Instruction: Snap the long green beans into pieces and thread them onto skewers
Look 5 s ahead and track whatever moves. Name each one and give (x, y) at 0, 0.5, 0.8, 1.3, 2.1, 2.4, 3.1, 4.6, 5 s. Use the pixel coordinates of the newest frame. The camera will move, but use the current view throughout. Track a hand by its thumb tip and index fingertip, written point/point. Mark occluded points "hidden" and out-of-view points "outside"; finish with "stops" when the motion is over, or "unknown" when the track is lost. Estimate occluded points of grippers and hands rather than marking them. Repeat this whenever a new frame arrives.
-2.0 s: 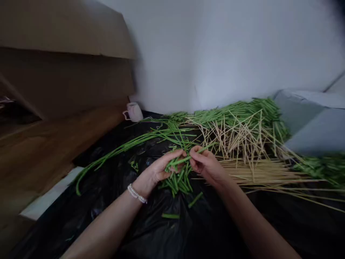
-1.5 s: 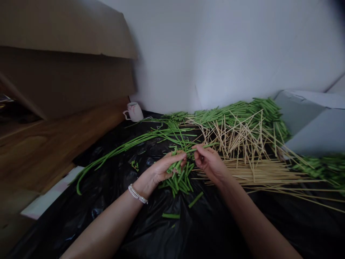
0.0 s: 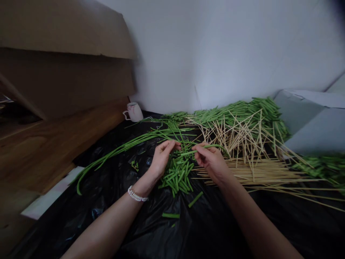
handful of green bean pieces: hidden hidden hidden hidden (178, 155) (172, 152) (178, 158) (176, 158) (173, 154)
left hand: (176, 140)/(180, 145) (190, 156)/(191, 157) (190, 158)/(191, 155) (185, 149)/(183, 149) (182, 146)/(181, 149) (177, 142)/(178, 145) (192, 161)/(189, 161) (190, 161)/(186, 164) (186, 153)/(182, 157)
right hand: (196, 146)/(193, 150) (191, 148)/(193, 152) (192, 147)/(194, 152) (192, 148)/(188, 150) (187, 152)/(184, 150) (189, 150)/(189, 154) (187, 153)/(190, 155) (190, 150)/(191, 152) (190, 150)/(190, 151)

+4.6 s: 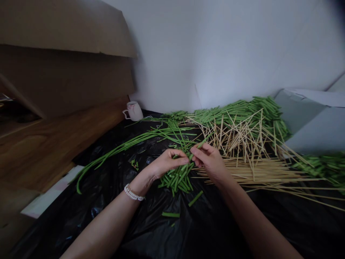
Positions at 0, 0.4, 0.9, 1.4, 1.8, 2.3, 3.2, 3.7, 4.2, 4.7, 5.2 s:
long green bean: (199, 146) (202, 148) (184, 163) (193, 152) (196, 148) (192, 150) (185, 151) (188, 154) (187, 156) hidden hidden
handful of green bean pieces: (176, 157) (173, 153) (167, 146) (173, 153) (174, 156) (172, 152) (172, 152) (174, 155) (174, 159) (162, 152) (164, 152)
left hand: (189, 160)/(186, 163) (186, 152)/(182, 156) (170, 137)/(170, 142) (187, 153)/(184, 156) (188, 160)/(187, 162) (184, 152)/(182, 154) (186, 151)/(184, 152) (188, 156)/(186, 160) (183, 161)/(181, 166) (167, 140)/(169, 138) (171, 142)/(172, 142)
right hand: (190, 149)/(191, 151) (190, 149)/(190, 150) (174, 167)/(171, 166) (183, 156)/(185, 156) (190, 150)/(191, 151) (188, 150)/(188, 150) (188, 154)/(183, 153) (189, 156)/(191, 163) (189, 154)/(192, 165) (196, 150)/(192, 142) (184, 156)/(182, 151)

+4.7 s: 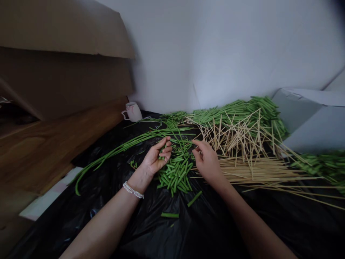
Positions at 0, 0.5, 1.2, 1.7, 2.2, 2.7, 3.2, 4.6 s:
long green bean: hidden (181, 145) (184, 152) (200, 144) (201, 154) (203, 155) (202, 154) (205, 149)
handful of green bean pieces: (161, 153) (163, 153) hidden hidden (168, 165) (168, 164) (169, 165) (171, 167)
left hand: (166, 141)/(167, 138) (170, 142)/(171, 142) (186, 161)/(184, 168) (185, 158)/(182, 159) (180, 149)/(176, 152) (177, 146)/(177, 148) (179, 147)/(176, 152) (184, 152)/(181, 154)
right hand: (195, 150)/(191, 142) (183, 156)/(181, 151) (185, 151)/(181, 156) (191, 148)/(194, 147) (183, 156)/(180, 155) (184, 156)/(178, 155) (182, 157)/(178, 156) (185, 152)/(186, 153)

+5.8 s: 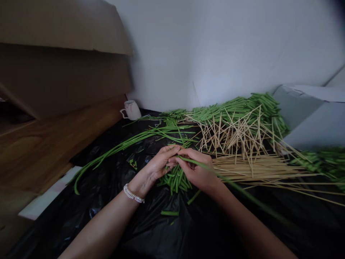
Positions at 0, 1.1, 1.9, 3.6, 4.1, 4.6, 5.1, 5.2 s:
long green bean: (221, 177) (237, 180) (226, 175) (197, 195) (193, 193) (225, 177) (219, 153) (216, 152)
handful of green bean pieces: hidden (168, 162) hidden hidden hidden (174, 158) (170, 158) (171, 159)
left hand: (181, 148)/(179, 151) (177, 142)/(177, 147) (186, 149)/(184, 154) unknown
right hand: (179, 159)/(176, 157) (176, 162)/(182, 173) (185, 149)/(191, 159) (181, 160)/(178, 164) (179, 162)/(178, 167) (189, 146)/(190, 151) (191, 144)/(198, 153) (191, 145)/(198, 154)

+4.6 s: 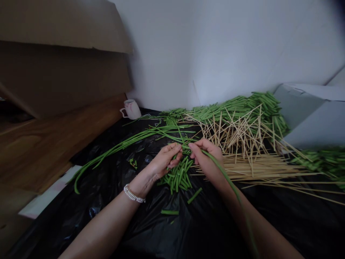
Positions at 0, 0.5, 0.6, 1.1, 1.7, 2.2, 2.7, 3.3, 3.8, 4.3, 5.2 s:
long green bean: (225, 176) (219, 152) (216, 151) (211, 150) (216, 148) (221, 157) (209, 145) (201, 141) (207, 173) (203, 144) (200, 143)
handful of green bean pieces: (174, 157) (170, 157) (171, 158) (176, 164) (171, 158) (167, 153) (172, 165) (175, 162) (169, 160) (168, 162) (174, 167)
left hand: (183, 146)/(181, 153) (182, 145)/(177, 152) (183, 145)/(177, 153) (187, 157)/(185, 164) (184, 149)/(179, 153) (175, 142)/(174, 148) (187, 155)/(185, 161) (188, 157)/(185, 162) (179, 144)/(174, 148) (182, 150)/(174, 160) (188, 159)/(186, 162)
right hand: (189, 145)/(190, 150) (191, 143)/(198, 152) (191, 143)/(198, 153) (186, 149)/(190, 154) (188, 144)/(190, 150) (183, 150)/(181, 153) (188, 146)/(191, 149) (187, 146)/(191, 151) (179, 157)/(174, 150) (194, 140)/(191, 150) (185, 147)/(188, 152)

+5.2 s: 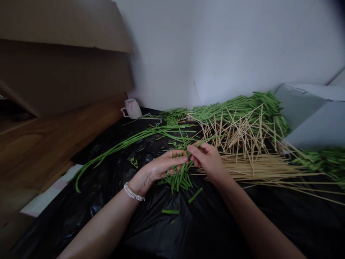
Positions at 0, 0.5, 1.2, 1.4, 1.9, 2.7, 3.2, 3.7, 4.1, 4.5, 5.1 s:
long green bean: (202, 143) (204, 159) (205, 142) (201, 144) (200, 142) (196, 146) (193, 156) (190, 159) (196, 145) (185, 158) (193, 150)
handful of green bean pieces: (175, 167) (173, 159) (170, 170) (172, 162) (173, 167) (172, 164) (173, 158) (174, 159) (176, 165) (169, 154) (172, 162)
left hand: (190, 159)/(187, 162) (183, 146)/(179, 152) (187, 161)/(180, 166) (185, 151)/(182, 156) (189, 157)/(187, 161) (187, 153)/(186, 157) (183, 147)/(179, 150) (182, 146)/(178, 151) (188, 153)/(186, 160) (177, 141)/(174, 148) (185, 149)/(180, 152)
right hand: (187, 147)/(189, 152) (185, 152)/(180, 149) (197, 138)/(197, 151) (189, 143)/(192, 157) (186, 147)/(188, 153) (186, 146)/(188, 155) (183, 154)/(179, 144) (183, 155)/(177, 146) (191, 142)/(193, 156) (174, 160)/(175, 168) (182, 152)/(183, 154)

